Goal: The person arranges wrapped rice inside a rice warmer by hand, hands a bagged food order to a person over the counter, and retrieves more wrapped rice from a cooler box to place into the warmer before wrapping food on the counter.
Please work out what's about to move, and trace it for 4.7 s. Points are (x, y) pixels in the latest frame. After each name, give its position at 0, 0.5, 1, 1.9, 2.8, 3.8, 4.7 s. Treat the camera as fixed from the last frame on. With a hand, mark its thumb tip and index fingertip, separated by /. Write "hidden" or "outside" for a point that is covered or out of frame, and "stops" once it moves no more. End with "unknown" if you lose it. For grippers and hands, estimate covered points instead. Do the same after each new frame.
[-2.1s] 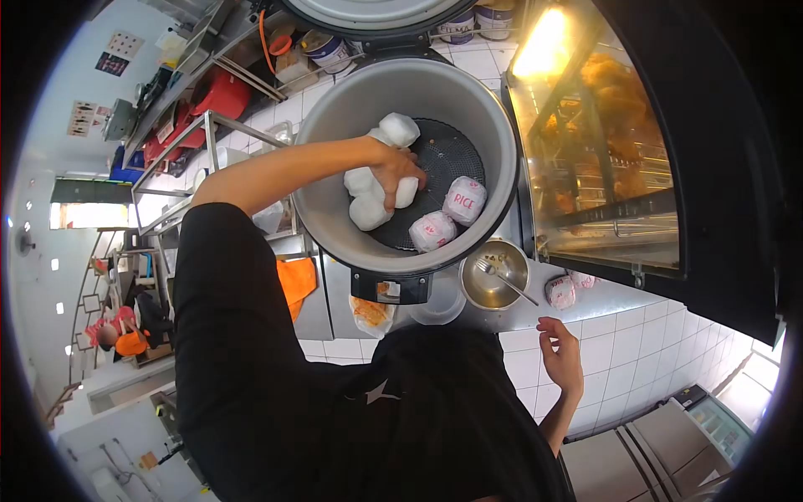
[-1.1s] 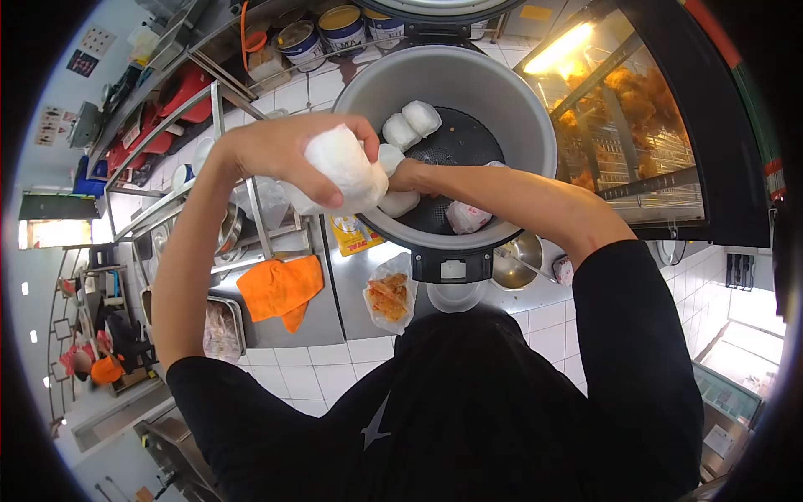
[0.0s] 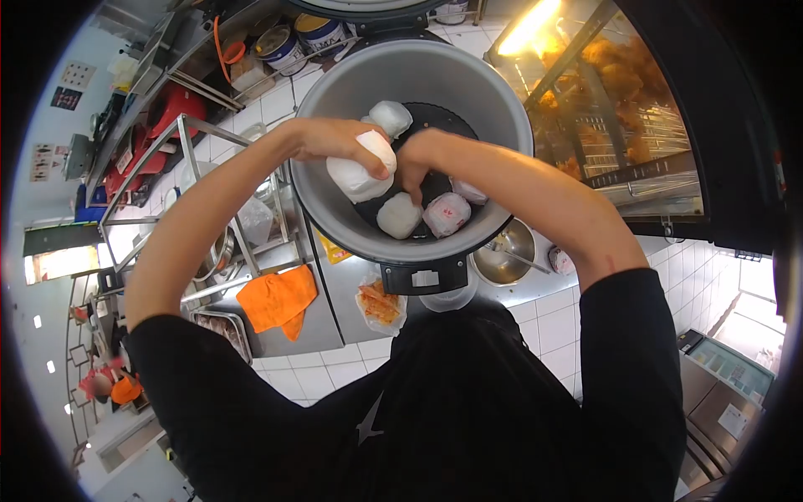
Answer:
white wrapped rice ball: (363, 167) (400, 206) (401, 212) stops
white wrapped rice ball: (391, 118) (390, 119) (375, 115) hidden hidden (419, 155) (402, 176)
white wrapped rice ball: (360, 163) (360, 163) (360, 163) (360, 163) (360, 163) (367, 203) (358, 210)
left hand: (384, 178)/(389, 157) (413, 209)/(417, 200) (422, 211)/(428, 198) (427, 226)/(421, 214) (430, 206)/(407, 195) (361, 177)/(357, 177) (370, 190)/(365, 152)
right hand: (421, 205)/(410, 185) (416, 112)/(423, 103) (403, 135)/(366, 116) (403, 135)/(368, 120) (423, 149)/(413, 133) (394, 159)/(394, 145) (394, 193)/(386, 180)

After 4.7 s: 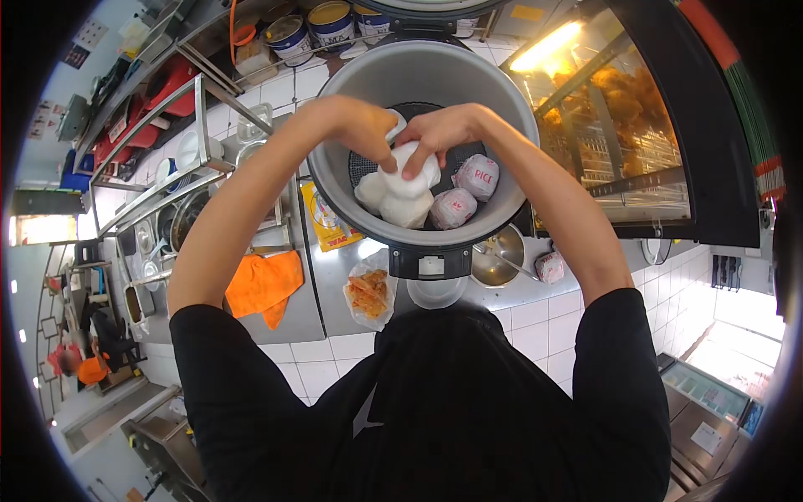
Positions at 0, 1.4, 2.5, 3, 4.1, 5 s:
white wrapped rice ball: (412, 168) (432, 209) (421, 205) (410, 206) stops
rice ball in red-printed wrapper: (550, 266) (550, 266) (552, 269) (548, 262) (411, 127) (437, 205)
rice ball in red-printed wrapper: hidden (578, 255) (578, 255) (570, 254) (493, 154) (492, 171)
left hand: (390, 171)/(386, 137) (448, 195)/(426, 177) (438, 166)/(411, 164) (556, 301)/(560, 280) (455, 113)/(425, 114) (476, 181)/(457, 169)
right hand: (412, 177)/(401, 167) (517, 311)/(513, 301) (558, 294)/(559, 282) (562, 265)/(565, 243) (498, 166)/(470, 143) (557, 223)/(546, 207)

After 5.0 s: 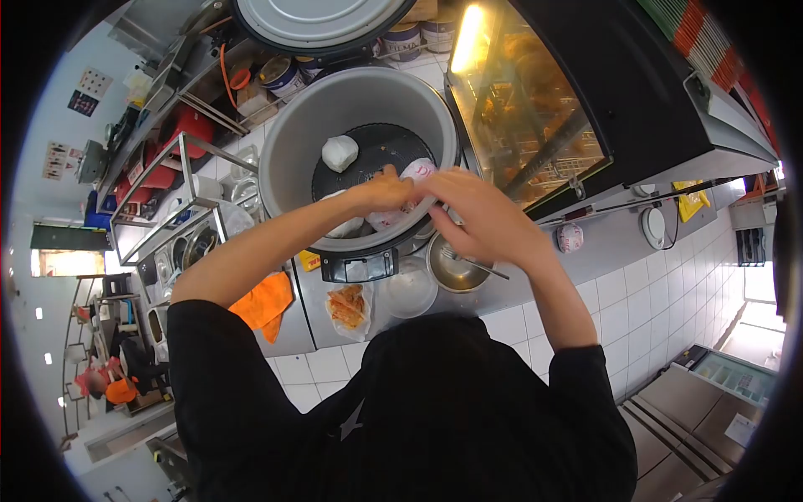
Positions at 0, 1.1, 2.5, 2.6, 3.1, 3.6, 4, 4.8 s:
rice ball in red-printed wrapper: (570, 237) (510, 290) hidden hidden hidden hidden hidden hidden
left hand: (411, 187)/(399, 179) (410, 196)/(400, 171) (392, 156)/(405, 164) (388, 154)/(400, 160) (328, 455)/(341, 449) (344, 446)/(350, 445) (347, 430)/(348, 428) (288, 378)/(288, 373)
right hand: (440, 208)/(423, 195) (519, 316)/(500, 276) (399, 168)/(398, 157) (392, 172)/(396, 157) (309, 212)/(319, 186) (367, 397)/(368, 392) (304, 358)/(303, 354) (268, 338)/(276, 338)

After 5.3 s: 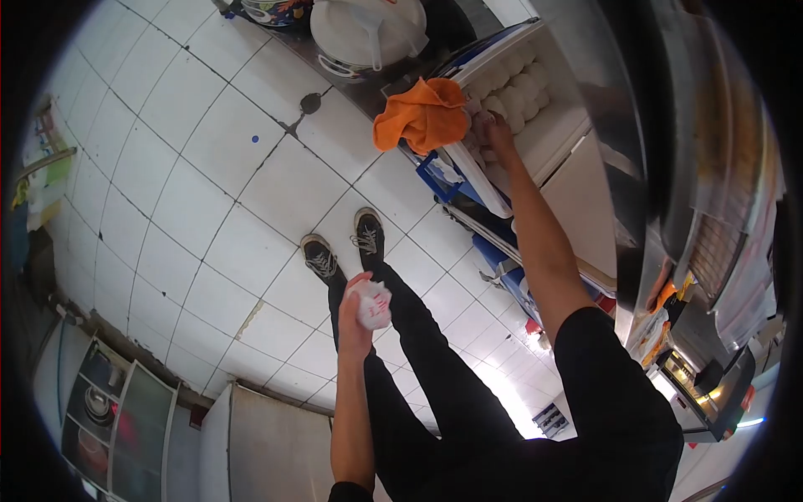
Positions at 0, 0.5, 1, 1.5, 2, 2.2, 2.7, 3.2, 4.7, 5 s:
rice ball in red-printed wrapper: (373, 305) (359, 301) (357, 302) (353, 296) (392, 293) (360, 317) (366, 351) (339, 358) (331, 353) (387, 457)
rice ball in red-printed wrapper: (484, 127) (484, 131) (488, 119) (493, 109) (414, 251) (378, 271) (408, 316) (371, 323) (360, 314) (427, 412)
white wrapped rice ball: hidden hidden hidden (486, 128) (437, 233) (399, 307) (439, 352) (405, 355) (393, 346) (456, 440)
rice ball in red-printed wrapper: hidden hidden hidden hidden hidden hidden hidden hidden (486, 102) (527, 267)
left hand: (351, 291)/(367, 275) (339, 288)/(357, 274) (338, 289)/(354, 276) (338, 285)/(350, 269) (411, 318)/(408, 279) (353, 330)/(369, 299) (341, 384)/(373, 351) (317, 390)/(342, 357) (312, 383)/(333, 348) (365, 491)/(391, 447)
right hand: (482, 122)/(488, 107) (486, 118)/(481, 114) (505, 118)/(492, 117) (504, 97)/(488, 99) (411, 255)/(408, 242) (387, 282)/(394, 270) (458, 140)/(466, 118) (460, 136)/(459, 125) (487, 96)/(483, 90) (570, 269)/(541, 248)

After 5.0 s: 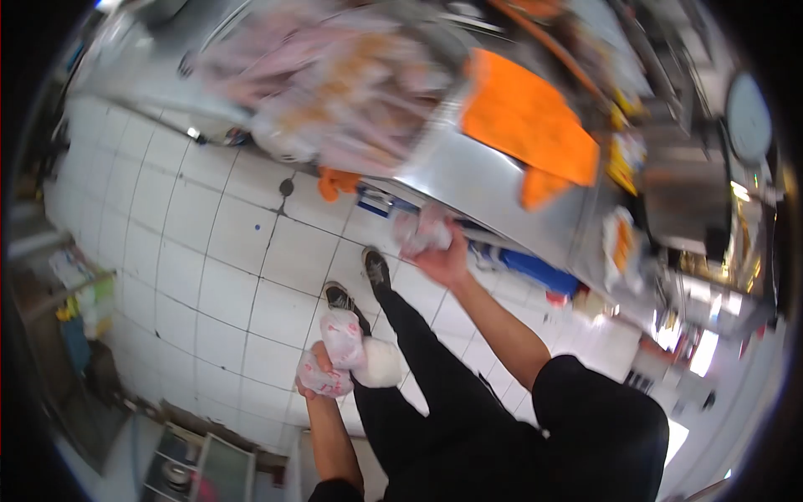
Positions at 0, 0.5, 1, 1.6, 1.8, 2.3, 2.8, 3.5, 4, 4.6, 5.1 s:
rice ball in red-printed wrapper: (322, 373) (658, 441) (724, 342) (724, 268) (723, 263) (718, 259) (733, 275) hidden (757, 213) (730, 206) (718, 202)
rice ball in red-printed wrapper: (343, 338) (641, 390) (703, 328) (701, 259) (697, 248) (693, 245) (707, 251) hidden (750, 210) hidden hidden
white wrapped rice ball: (378, 363) (620, 434) (697, 363) (704, 304) (702, 295) (699, 292) (708, 295) (777, 253) (722, 307) (709, 304) (705, 303)
rice ball in red-printed wrapper: (423, 232) (629, 433) (683, 356) (746, 183) (703, 188) (696, 196) (686, 195) (701, 193) (701, 193) hidden hidden
left hand: (311, 400)/(325, 366) (623, 465)/(643, 421) (716, 374)/(715, 346) (716, 288)/(709, 266) (714, 280)/(706, 256) (711, 278)/(700, 255) (727, 286)/(718, 255) unknown
right hand: (455, 218)/(422, 214) (634, 439)/(622, 423) (686, 373)/(677, 351) (746, 194)/(737, 175) (707, 199)/(693, 183) (694, 194)/(690, 187) (688, 193)/(683, 188) unknown

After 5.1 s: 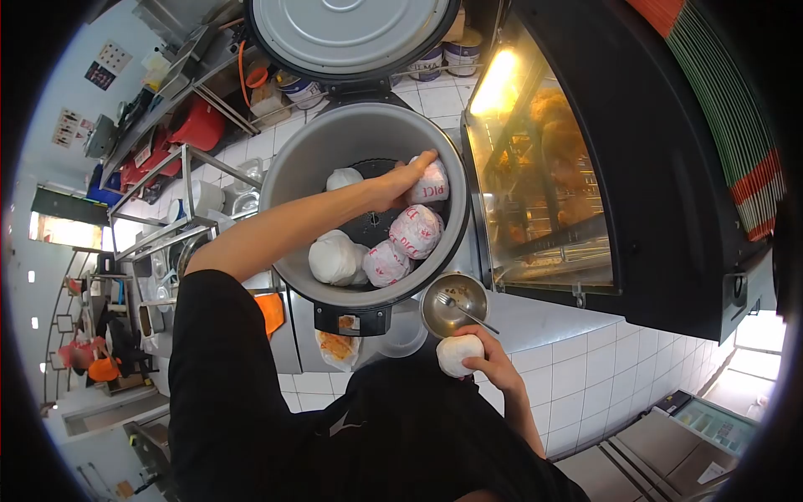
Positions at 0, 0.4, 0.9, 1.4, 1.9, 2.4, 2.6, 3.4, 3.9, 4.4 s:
white wrapped rice ball: (459, 355) (455, 354) (463, 353) (456, 343) (462, 339) (466, 347) (468, 348) (458, 281) (365, 159) (352, 183)
left hand: (433, 151)/(441, 170) (441, 165)/(422, 169) (399, 157)/(407, 171) (412, 158)/(442, 182) (407, 168)/(436, 192) (410, 169)/(431, 188) (412, 170)/(429, 190) (418, 170)/(422, 187) (381, 226)/(382, 212) (299, 442)/(312, 419)
right hand: (463, 362)/(459, 336) (458, 361)/(453, 334) (466, 361)/(463, 334) (461, 349)/(457, 324) (467, 347)/(464, 318) (470, 356)/(469, 326) (472, 356)/(470, 326) (475, 288)/(471, 240) (373, 168)/(359, 143) (371, 191)/(372, 181)

